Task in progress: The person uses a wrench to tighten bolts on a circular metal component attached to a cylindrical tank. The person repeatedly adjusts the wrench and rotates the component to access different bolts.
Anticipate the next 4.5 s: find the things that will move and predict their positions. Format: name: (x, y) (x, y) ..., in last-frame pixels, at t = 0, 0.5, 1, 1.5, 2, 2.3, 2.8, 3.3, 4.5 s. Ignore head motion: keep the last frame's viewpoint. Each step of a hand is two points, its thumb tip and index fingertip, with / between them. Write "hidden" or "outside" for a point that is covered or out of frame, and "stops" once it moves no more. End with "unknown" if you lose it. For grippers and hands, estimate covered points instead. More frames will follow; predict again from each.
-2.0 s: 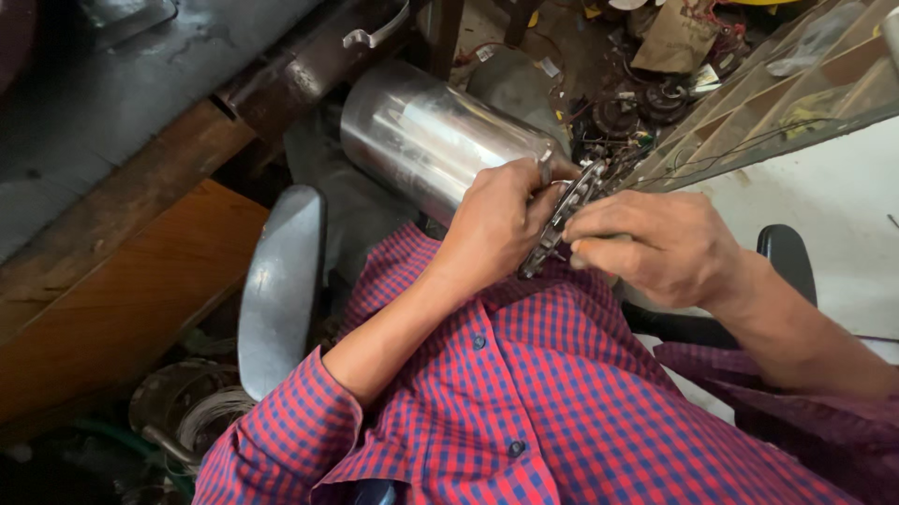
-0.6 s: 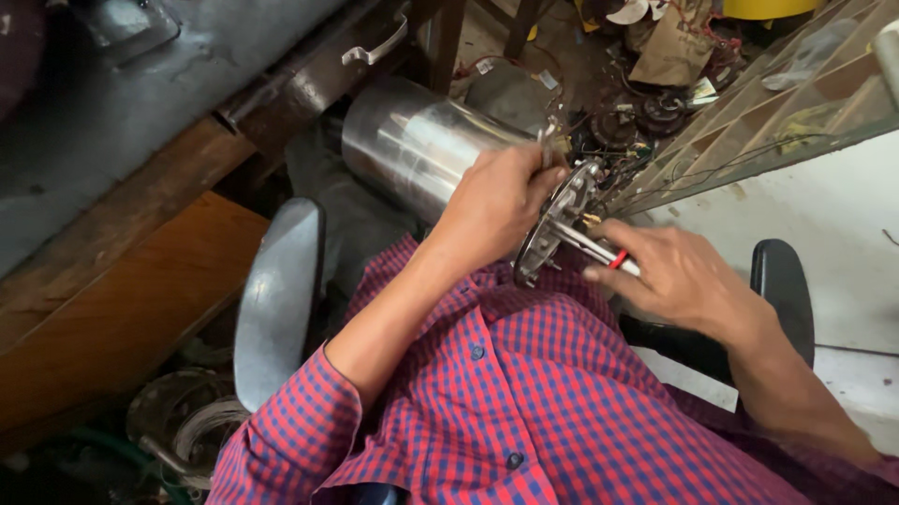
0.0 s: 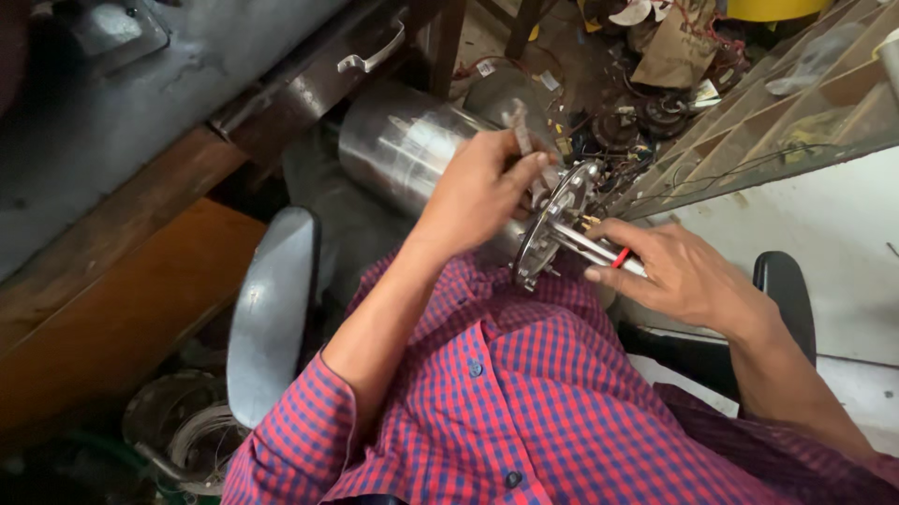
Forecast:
steel cylindrical tank with bolted flange and pipes: (447, 160) (495, 194) (461, 158) (462, 153) (454, 153) stops
small open-end wrench: (527, 146) (496, 119) (489, 197) (492, 188) (508, 180) (506, 176) (517, 183) (519, 187) (511, 188)
long ring spanner: hidden hidden hidden hidden (681, 158) (630, 221) (563, 246) (621, 174) (623, 173)
left hand: (539, 159)/(544, 169) (516, 139)/(507, 152) (503, 202)/(512, 195) (512, 189)/(525, 179) (526, 186)/(535, 175) (527, 183)/(537, 174) (537, 189)/(541, 187) (540, 188)/(547, 191) (533, 189)/(540, 194)
right hand: (592, 278)/(593, 238) (590, 270)/(591, 234) (591, 264)/(593, 223) (596, 247)/(604, 213) (708, 151)/(699, 131) (660, 235)/(677, 218) (576, 324)/(557, 313) (651, 141)/(648, 121) (643, 152)/(644, 138)

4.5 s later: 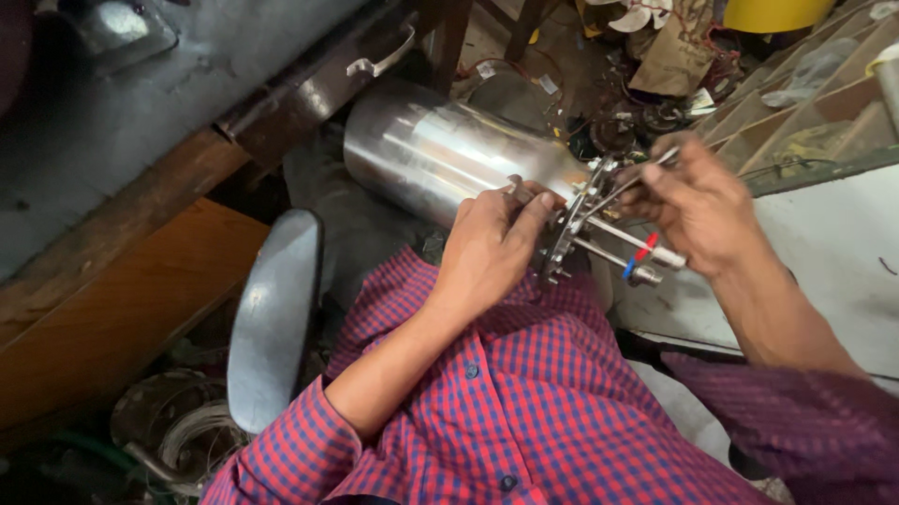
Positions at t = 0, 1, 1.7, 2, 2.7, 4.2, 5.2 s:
long ring spanner: (629, 182) hidden (612, 239) (587, 272) (638, 218) (594, 244) (651, 179)
right hand: (650, 163)/(651, 148) (606, 264)/(594, 268) (624, 259)/(637, 256) (599, 308)/(586, 302) (672, 215)/(694, 203) (612, 265)/(618, 260) (677, 154)/(689, 141)

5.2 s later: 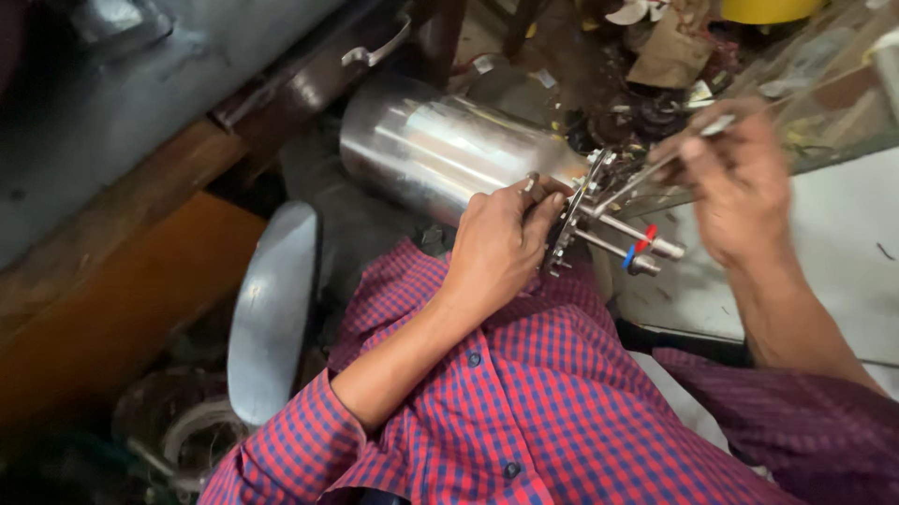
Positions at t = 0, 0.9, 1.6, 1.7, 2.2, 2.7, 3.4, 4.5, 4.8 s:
small open-end wrench: (535, 191) (524, 184) (474, 176) (473, 180) (491, 181) (485, 183) (486, 177) (493, 185) (492, 182)
long ring spanner: (655, 168) (597, 169) (526, 218) (522, 224) (543, 222) (580, 220) (538, 228) (549, 232) (549, 233)
left hand: (553, 194)/(561, 193) (548, 187)/(560, 185) (497, 185)/(510, 192) (495, 189)/(508, 196) (508, 186)/(530, 163) (507, 193)/(531, 168) (509, 188)/(528, 170) (518, 195)/(537, 183) (514, 198)/(531, 185)
right hand: (681, 143)/(694, 129) (601, 189)/(592, 176) (529, 213)/(551, 160) (532, 224)/(547, 171) (571, 210)/(596, 176) (612, 225)/(622, 203) (566, 203)/(574, 188) (563, 241)/(595, 218) (562, 236)/(567, 226)

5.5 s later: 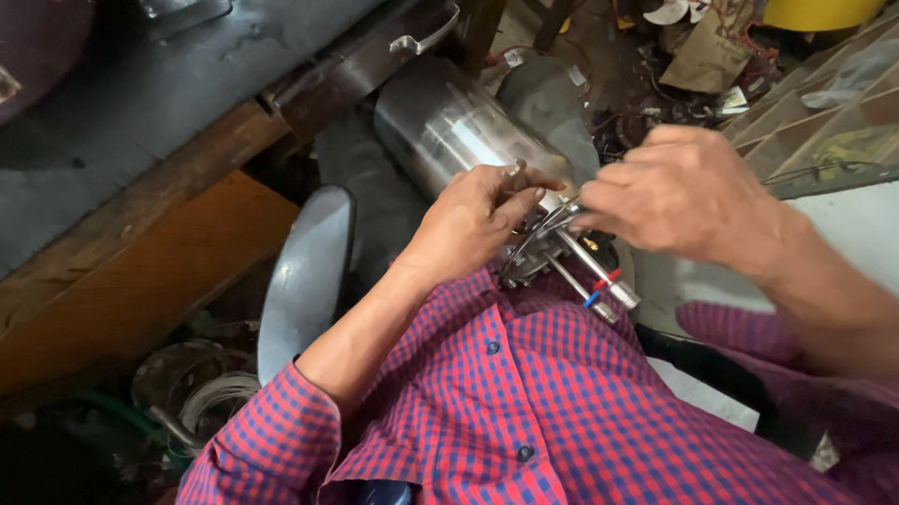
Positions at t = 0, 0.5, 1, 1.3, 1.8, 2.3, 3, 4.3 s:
steel cylindrical tank with bolted flange and pipes: (480, 149) (480, 141) (482, 143) (471, 141) (476, 136) (482, 133) (475, 132) (460, 139)
small open-end wrench: (514, 178) (523, 167) (524, 167) (537, 171) (530, 159) (515, 153) (523, 150) (536, 163)
long ring spanner: (567, 222) (599, 215) (558, 215) (583, 209) (599, 213) (565, 212) hidden (582, 207)
left hand: (537, 192)/(554, 186) (547, 184)/(563, 177) (548, 180)/(560, 172) (560, 186)/(569, 180) (550, 173)/(564, 171) (543, 166)/(557, 164) (545, 165)/(556, 162) (554, 182)/(567, 179)
right hand: (584, 228)/(610, 206) (608, 223)/(650, 203) (595, 212)/(592, 200) (591, 222)/(620, 203) (614, 222)/(648, 202) (602, 207)/(601, 204) (603, 203)/(597, 191) (583, 217)/(620, 197)

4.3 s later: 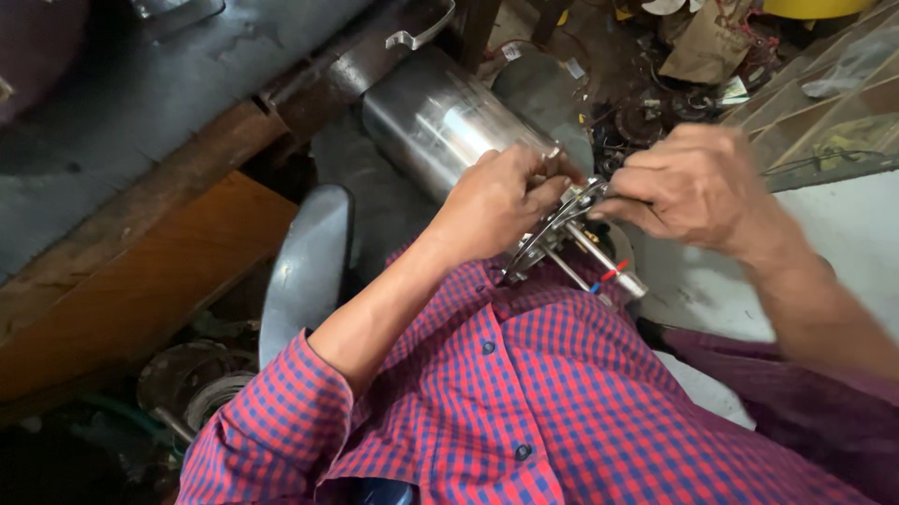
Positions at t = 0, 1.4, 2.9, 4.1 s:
small open-end wrench: (545, 163) (546, 165) (549, 151) (549, 144)
long ring spanner: (590, 208) (606, 202) (567, 209) (593, 248)
left hand: (563, 182)/(576, 179) (562, 185)/(573, 174) (565, 174)/(571, 160) (575, 159)/(580, 151)
right hand: (592, 218)/(629, 198) (587, 215)/(618, 193) (608, 205)/(608, 198) (612, 299)/(594, 234)

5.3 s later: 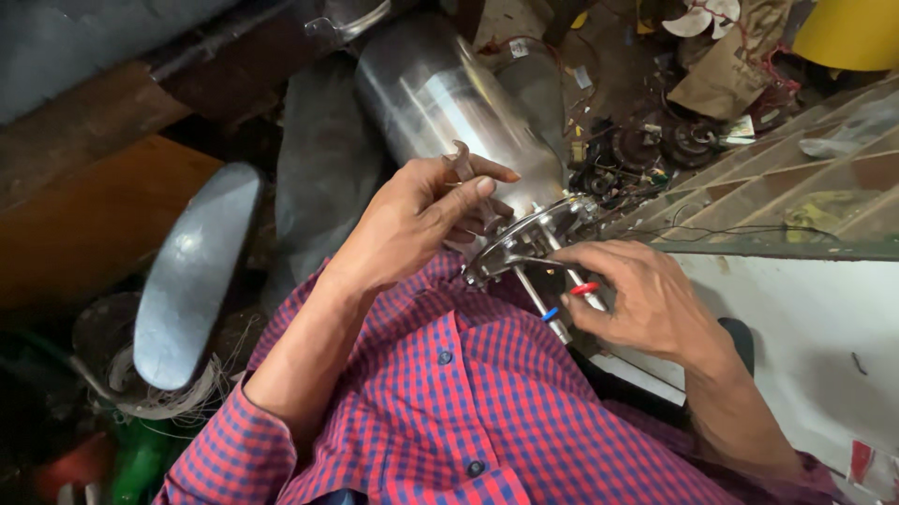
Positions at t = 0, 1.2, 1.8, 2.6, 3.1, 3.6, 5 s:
steel cylindrical tank with bolted flange and pipes: (466, 132) (452, 138) (436, 140) (442, 142) (435, 144) (430, 146) (438, 144)
long ring spanner: (559, 264) (567, 253) (573, 241) (584, 239) (587, 242) (573, 268) (559, 231)
left hand: (483, 183)/(509, 181) (485, 197)/(510, 200) (487, 189)/(504, 176) (492, 191)/(510, 179) (493, 192)/(500, 190) (487, 188)/(504, 181) (497, 196)/(513, 186)
right hand: (569, 302)/(561, 250) (578, 290)/(570, 243) (586, 258)/(585, 231) (583, 244)/(591, 230) (646, 241)/(667, 233) (585, 301)/(601, 285) (581, 230)/(593, 217)

